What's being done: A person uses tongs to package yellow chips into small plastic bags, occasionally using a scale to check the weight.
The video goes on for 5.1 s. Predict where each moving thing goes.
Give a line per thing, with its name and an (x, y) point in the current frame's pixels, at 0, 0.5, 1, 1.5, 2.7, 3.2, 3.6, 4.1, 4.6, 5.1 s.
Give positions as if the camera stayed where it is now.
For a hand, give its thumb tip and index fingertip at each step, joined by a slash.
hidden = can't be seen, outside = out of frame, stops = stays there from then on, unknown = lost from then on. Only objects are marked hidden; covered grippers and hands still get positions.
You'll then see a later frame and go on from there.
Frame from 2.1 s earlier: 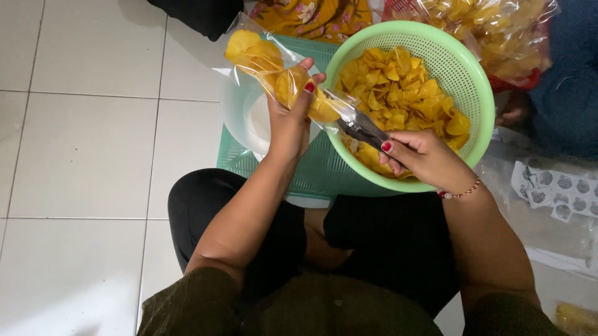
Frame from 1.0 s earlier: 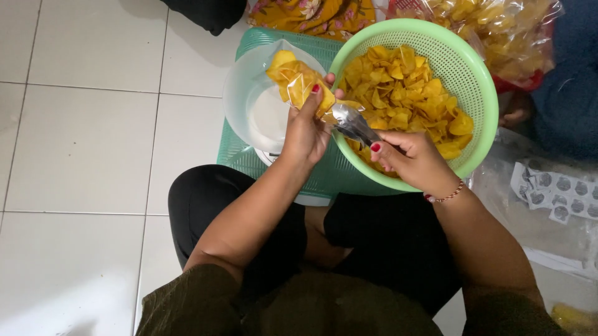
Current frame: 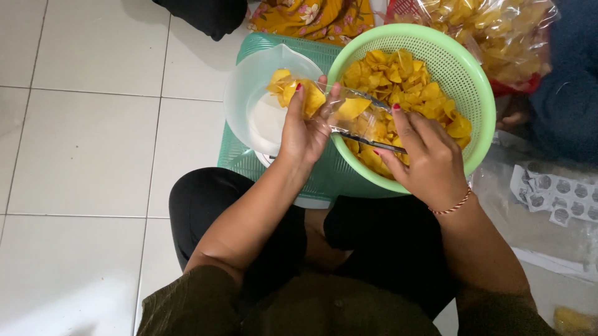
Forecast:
metal tongs: (376, 126) (427, 114) (435, 119) (371, 139) (396, 126) (313, 146) (401, 33) (594, 45) (543, 55) (527, 130)
small clear plastic bag for chips: (322, 101) (319, 100) (332, 111) (306, 123) (297, 128) (293, 123) (338, 84) (538, 9) hidden hidden
left hand: (298, 86)/(316, 80) (292, 84)/(305, 87) (295, 81)/(292, 80) (280, 82)/(242, 87) (209, 75)/(176, 53) (215, 73)/(193, 52) (211, 75)/(193, 54) (207, 71)/(193, 47) (211, 69)/(202, 48) (213, 61)/(200, 38)
right hand: (377, 148)/(393, 109) (410, 138)/(429, 84) (395, 142)/(426, 89) (344, 161)/(358, 116) (369, 143)/(364, 117) (314, 149)/(305, 141) (364, 67)/(362, 70) outside (521, 74)/(514, 74) (506, 141)/(509, 145)

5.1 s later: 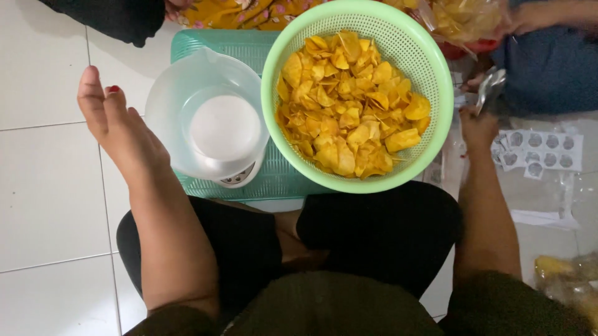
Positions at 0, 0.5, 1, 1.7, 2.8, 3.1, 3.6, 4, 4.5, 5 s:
metal tongs: (487, 93) (436, 156) (465, 153) (519, 154) (346, 143) (375, 131) (370, 143) (358, 151) (322, 164) (334, 150)
small clear plastic bag for chips: hidden hidden (452, 150) (486, 97) (320, 205) (326, 176) (321, 171) (327, 195) (330, 197) (327, 193)
left hand: (117, 93)/(95, 67) (118, 96)/(96, 71) (111, 96)/(90, 72) (239, 136)/(249, 101) (299, 202)/(333, 191) (298, 185)/(314, 177) (303, 183)/(298, 180) (304, 193)/(299, 189) (309, 198)/(307, 193) (282, 186)/(291, 188)
right hand: (467, 108)/(471, 111) (424, 159)/(431, 158) (440, 160)/(443, 167) (474, 158)/(458, 160) (343, 180)/(316, 154) (339, 162)/(337, 162) (336, 169)/(338, 168) (339, 192)/(331, 170) (325, 206)/(326, 185) (328, 192)/(319, 171)

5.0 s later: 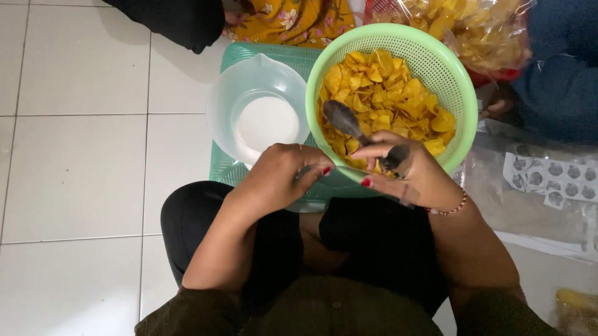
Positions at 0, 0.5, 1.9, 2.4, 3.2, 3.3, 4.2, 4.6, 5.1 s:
metal tongs: (369, 142) (439, 115) (359, 150) (375, 135) (407, 115) (401, 121) (407, 114) (399, 128) (404, 121)
small clear plastic bag for chips: (360, 179) (406, 78) (317, 151) (320, 149) (279, 126) (274, 120) (272, 118) stops
left hand: (320, 168)/(328, 171) (359, 176)/(361, 127) (327, 157)/(300, 111) (319, 140)/(311, 103) (237, 98)/(259, 87) (228, 95)/(248, 86) (234, 95)/(249, 85) (236, 95)/(249, 85) (236, 96)/(243, 84)
right hand: (360, 180)/(354, 159) (412, 120)/(407, 100) (330, 162)/(344, 132) (348, 150)/(359, 141) (396, 139)/(427, 82) (392, 144)/(411, 99) (412, 130)/(419, 103) (399, 145)/(407, 115) (406, 134)/(407, 110)

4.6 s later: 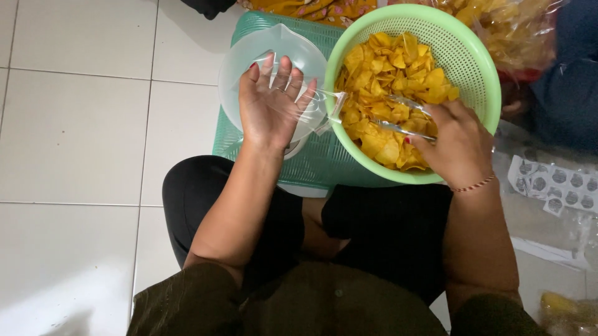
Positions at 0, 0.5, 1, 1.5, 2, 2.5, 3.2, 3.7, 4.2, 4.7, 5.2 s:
metal tongs: (418, 121) (428, 113) (372, 124) (425, 109) (422, 117) (422, 114) (417, 118) (429, 111) (416, 116) (386, 122) (380, 121)
small clear plastic bag for chips: (290, 95) (289, 93) (302, 103) (297, 95) (298, 96) (299, 96) (300, 97) (300, 97) (300, 98) (300, 98) (305, 102)
left hand: (254, 68)/(269, 59) (254, 69)/(261, 58) (285, 79)/(293, 67) (254, 70)/(266, 73) (256, 69)/(269, 73) (257, 69)/(272, 70) (258, 70)/(274, 66) (259, 69)/(275, 67) (261, 73)/(271, 69) (249, 73)/(267, 66) (260, 76)/(279, 68)
right hand: (416, 138)/(428, 108) (429, 127)/(434, 102) (376, 136)/(385, 117) (425, 131)/(445, 101) (422, 136)/(439, 110) (421, 131)/(437, 108) (417, 133)/(424, 112) (431, 127)/(434, 106) (416, 132)/(421, 106) (386, 133)/(397, 113) (381, 130)/(390, 114)

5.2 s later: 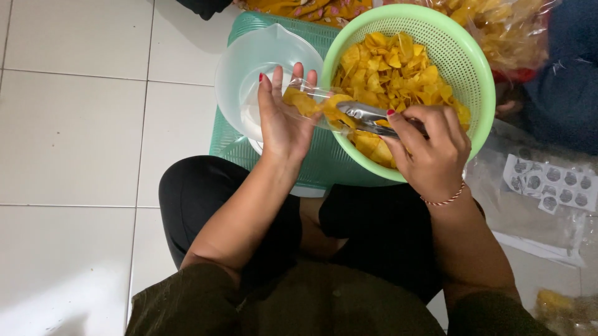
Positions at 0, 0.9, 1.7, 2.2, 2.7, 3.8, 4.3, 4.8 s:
metal tongs: (378, 121) (355, 121) (403, 110) (394, 123) (403, 122) (402, 110) (408, 112) (381, 119)
small clear plastic bag for chips: (304, 103) (308, 101) (290, 91) (293, 90) (292, 91) (290, 91) (297, 95) (307, 99)
left hand: (259, 78)/(278, 70) (299, 88)/(302, 75) (268, 74)/(265, 66) (271, 76)/(269, 66) (270, 74)/(268, 64) (268, 72)/(269, 64) (278, 78)/(276, 67) (281, 79)/(290, 73)
right hand: (380, 130)/(389, 115) (373, 132)/(379, 118) (406, 124)/(411, 104) (392, 140)/(405, 112) (403, 135)/(410, 113) (399, 127)/(409, 99) (406, 134)/(415, 98) (371, 132)/(391, 101)

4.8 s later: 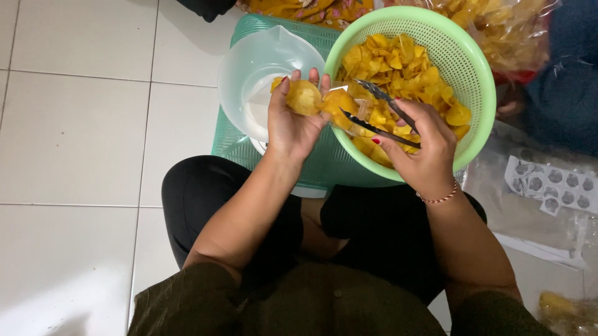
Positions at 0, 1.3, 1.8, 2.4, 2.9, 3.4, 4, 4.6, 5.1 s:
metal tongs: (385, 119) (402, 125) (411, 123) (390, 129) (376, 129) (407, 110) (390, 110) (418, 103) (387, 119)
small clear plastic bag for chips: (310, 99) (300, 94) (293, 90) (304, 98) (317, 104) (296, 95) stops
left hand: (285, 79)/(294, 72) (285, 83)/(277, 64) (270, 76)/(269, 59) (287, 84)/(285, 67) (309, 95)/(306, 76) (277, 81)/(274, 64) stops
right hand: (375, 132)/(395, 100) (407, 143)/(406, 122) (417, 142)/(416, 122) (394, 141)/(394, 123) (383, 140)/(385, 121) (406, 132)/(423, 98) (389, 129)/(398, 107) (413, 121)/(429, 104) (385, 136)/(402, 115)

